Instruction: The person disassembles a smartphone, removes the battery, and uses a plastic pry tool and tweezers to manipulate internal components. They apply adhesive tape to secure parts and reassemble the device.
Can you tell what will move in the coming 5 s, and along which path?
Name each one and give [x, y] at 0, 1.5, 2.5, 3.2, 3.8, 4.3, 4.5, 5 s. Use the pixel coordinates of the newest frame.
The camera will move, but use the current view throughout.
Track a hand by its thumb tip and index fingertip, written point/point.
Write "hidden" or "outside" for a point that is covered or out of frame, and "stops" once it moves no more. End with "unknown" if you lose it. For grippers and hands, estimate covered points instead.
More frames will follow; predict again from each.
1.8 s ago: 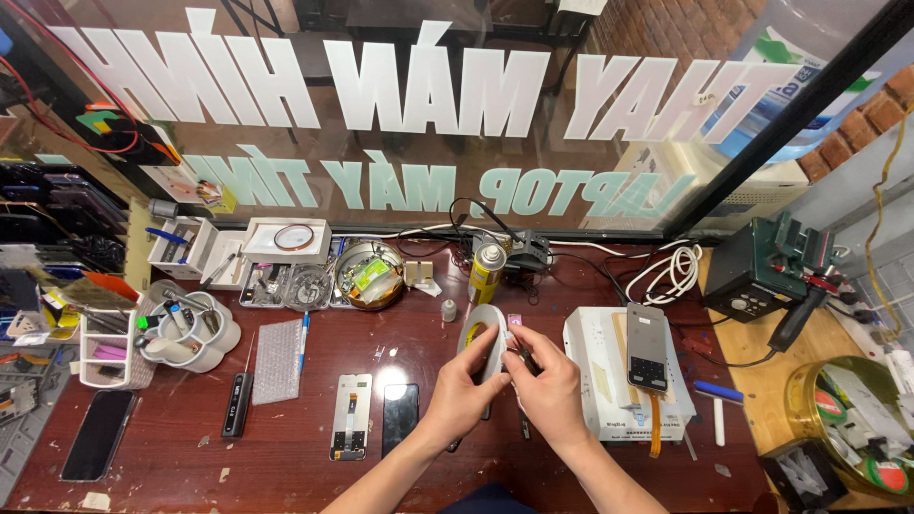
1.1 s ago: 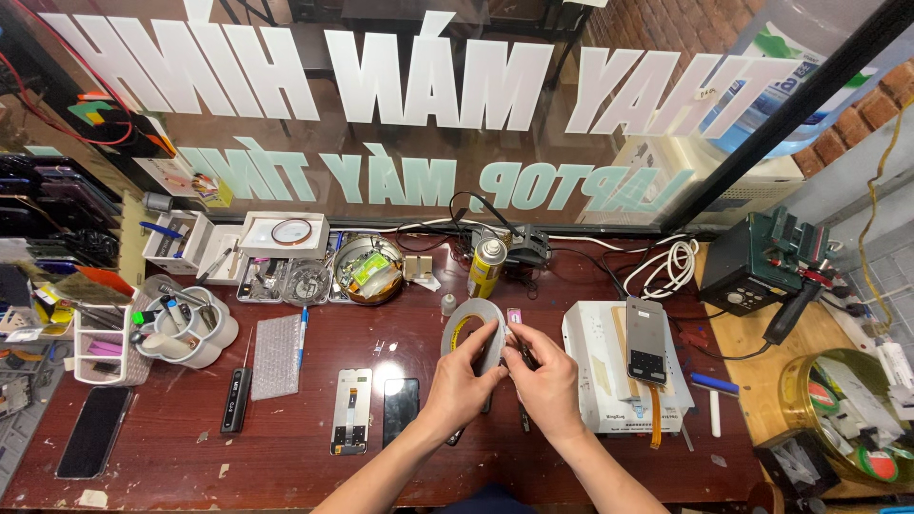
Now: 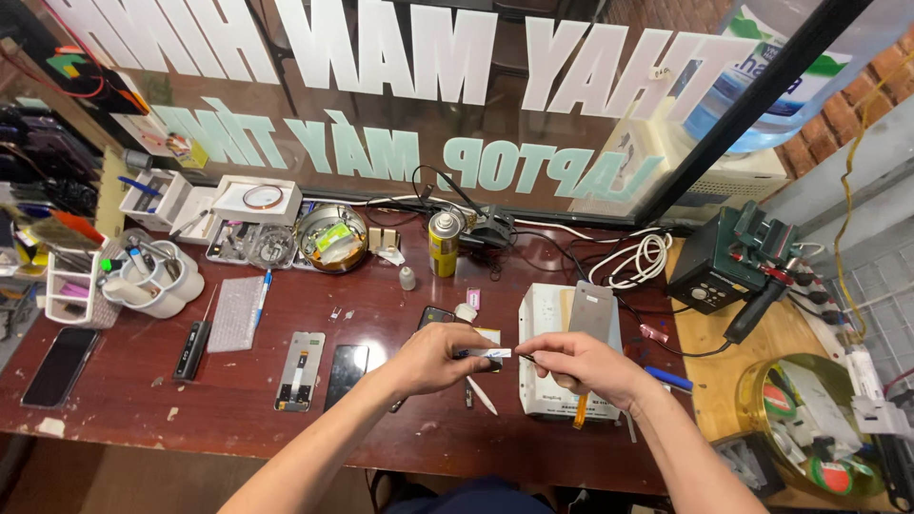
grey adhesive tape roll: [478, 357] [489, 369] [492, 366] [500, 370] [501, 371] [506, 362] [508, 363] [518, 370]
black thread snips: [560, 377] [553, 368] [555, 365] [539, 369] [538, 370] [581, 333] [618, 369] [594, 405]
left hand: [488, 366]/[496, 350] [501, 378]/[508, 363] [501, 371]/[508, 356] [510, 379]/[513, 366] [512, 381]/[517, 365] [513, 370]/[513, 361] [519, 365]/[517, 358] [526, 370]/[528, 361]
right hand: [540, 359]/[519, 353] [527, 361]/[519, 365] [542, 357]/[538, 362] [531, 361]/[533, 366] [529, 364]/[532, 369] [570, 344]/[563, 345] [605, 366]/[607, 349] [590, 411]/[596, 373]

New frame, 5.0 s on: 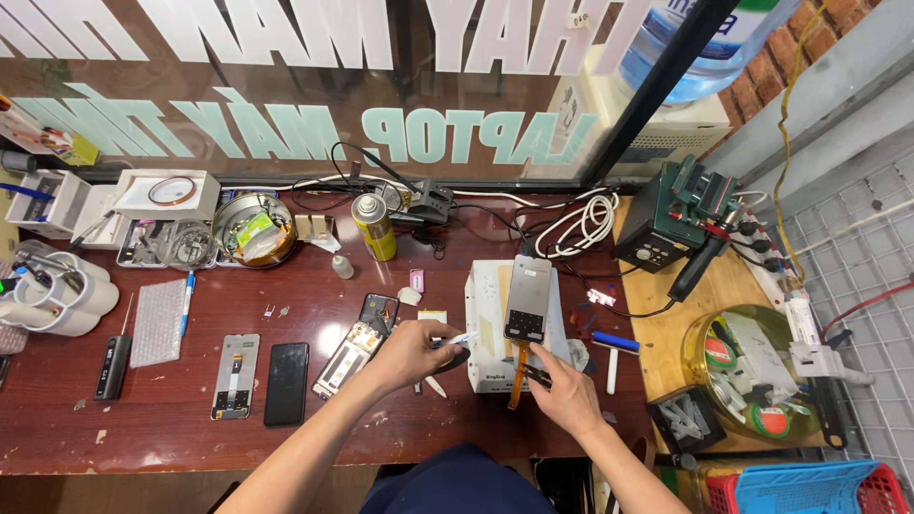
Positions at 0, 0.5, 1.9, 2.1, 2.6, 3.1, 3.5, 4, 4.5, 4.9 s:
grey adhesive tape roll: [450, 350] [451, 354] [440, 349] [439, 353] [434, 352] [434, 351] [420, 360] [415, 351] [389, 375] [343, 349]
black thread snips: [534, 374] [525, 384] [471, 349] [469, 348] [467, 348] [463, 350] [452, 353] [432, 319] [452, 291] [449, 304]
small strip of white-backed tape: hidden hidden hidden hidden hidden hidden hidden [407, 321] [421, 296] [422, 311]
left hand: [457, 349]/[461, 339] [455, 356]/[456, 345] [446, 342]/[447, 341] [447, 342]/[447, 341] [444, 347]/[443, 326] [443, 340]/[450, 338] [428, 336]/[432, 321] [426, 350]/[428, 324] [388, 352]/[387, 330] [343, 332]/[350, 330]
right hand: [531, 380]/[535, 342] [525, 393]/[522, 350] [459, 352]/[464, 338] [456, 350]/[463, 341] [455, 352]/[460, 343] [449, 354]/[453, 347] [435, 378]/[443, 333] [427, 326]/[420, 307] [430, 293]/[431, 293] [433, 311]/[434, 308]

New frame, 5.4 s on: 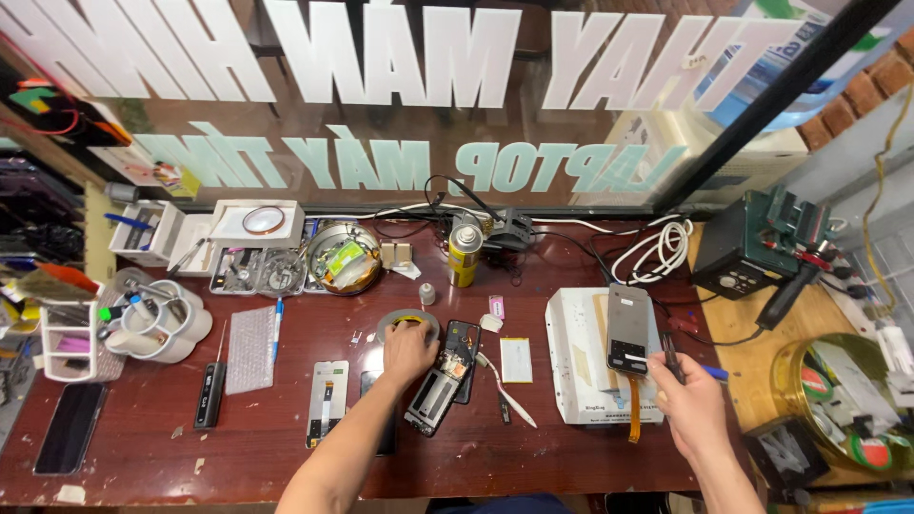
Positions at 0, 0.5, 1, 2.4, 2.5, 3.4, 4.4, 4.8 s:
grey adhesive tape roll: [406, 331] [424, 326] stops
black thread snips: [671, 360] [707, 369] [670, 374] [653, 384] [654, 385] [657, 391] stops
small strip of white-backed tape: [636, 358] [672, 361] [640, 366] [624, 374] stops
left hand: [436, 343]/[430, 334] [461, 337]/[456, 325] [603, 367]/[592, 372] [614, 379]/[607, 368] stops
right hand: [652, 363]/[651, 362] [693, 368]/[691, 368] [658, 368]/[655, 370] [646, 377]/[636, 379] [647, 377]/[637, 380] [651, 374]/[639, 380] stops

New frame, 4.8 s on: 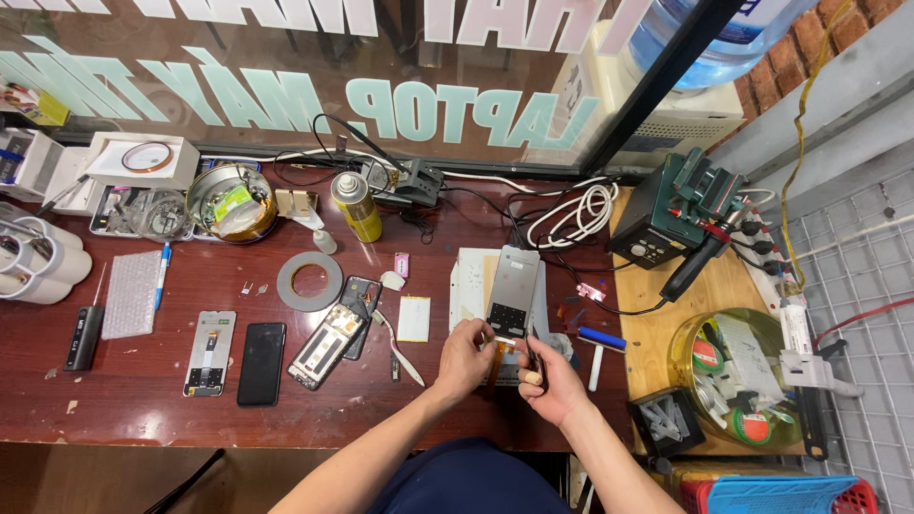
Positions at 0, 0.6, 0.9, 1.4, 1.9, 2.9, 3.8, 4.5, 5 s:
black thread snips: [536, 360] [535, 359] [535, 362] [536, 364] [539, 363] [527, 360] [436, 358] [370, 367] [380, 374]
left hand: [494, 343]/[488, 336] [493, 345]/[497, 339] [492, 345]/[497, 339] [492, 345]/[499, 338] [491, 345]/[499, 339] [490, 348]/[494, 339] [446, 359]/[448, 345] [376, 368]/[374, 371] [379, 382]/[379, 371]
right hand: [533, 339]/[519, 344] [533, 339]/[517, 343] [530, 342]/[514, 343] [530, 343]/[514, 343] [534, 343]/[517, 343] [513, 359]/[516, 337] [496, 372]/[497, 339] [463, 350]/[463, 348] [584, 370]/[583, 371]

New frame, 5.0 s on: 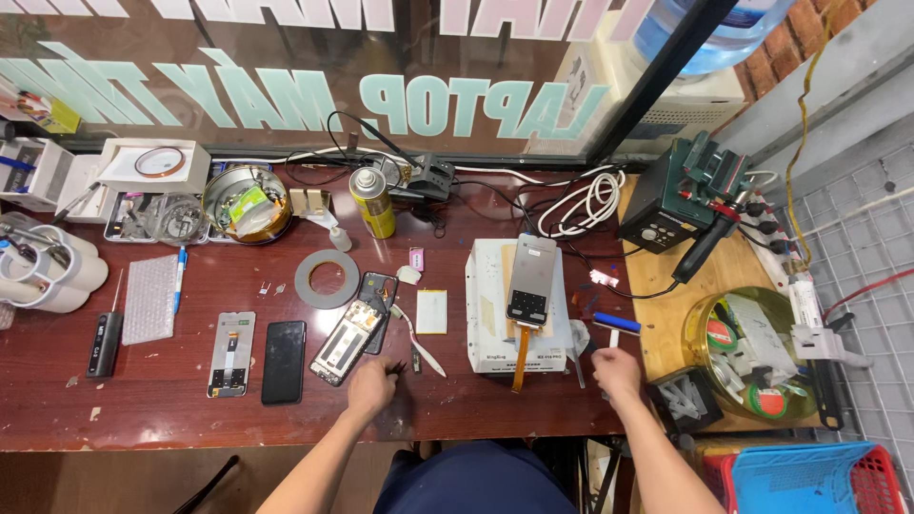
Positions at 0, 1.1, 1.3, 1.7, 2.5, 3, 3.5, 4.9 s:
black thread snips: [394, 368] [441, 341] [408, 353] [379, 380] [401, 371] stops
metal tweezers: hidden hidden hidden hidden hidden [35, 250] [34, 218] [525, 318]
left hand: [394, 376]/[393, 365] [428, 343]/[439, 345] [393, 352]/[406, 354] [351, 374]/[357, 380] [253, 339]/[261, 347] [53, 249]/[43, 253] [40, 226]/[45, 228] [441, 296]/[446, 320]
right hand: [594, 354]/[592, 355] [448, 358]/[434, 335] [412, 367]/[401, 350] [362, 382]/[357, 373] [319, 335]/[328, 336] [241, 319]/[244, 324] [243, 305]/[246, 309] [521, 326]/[523, 307]

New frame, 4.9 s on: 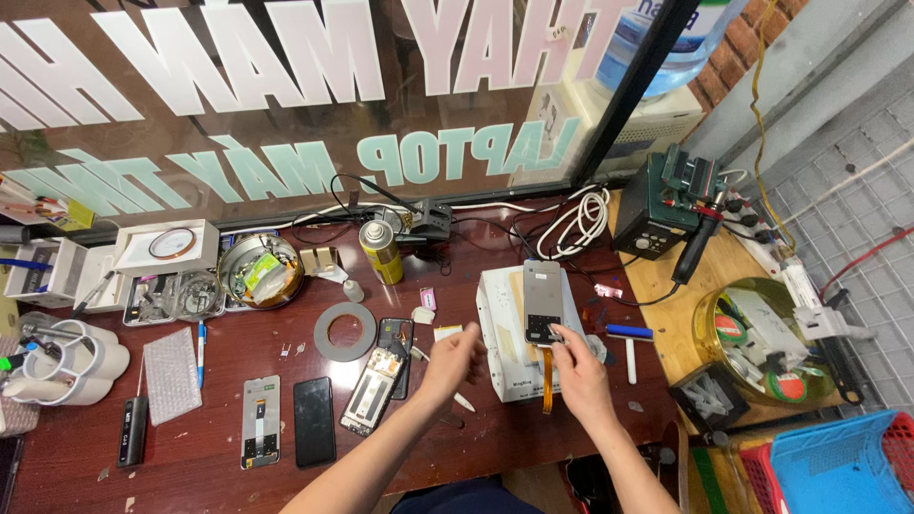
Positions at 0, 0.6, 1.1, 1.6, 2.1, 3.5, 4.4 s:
left hand: [473, 327]/[481, 351] [544, 354]/[541, 359] [541, 348]/[541, 349] stops

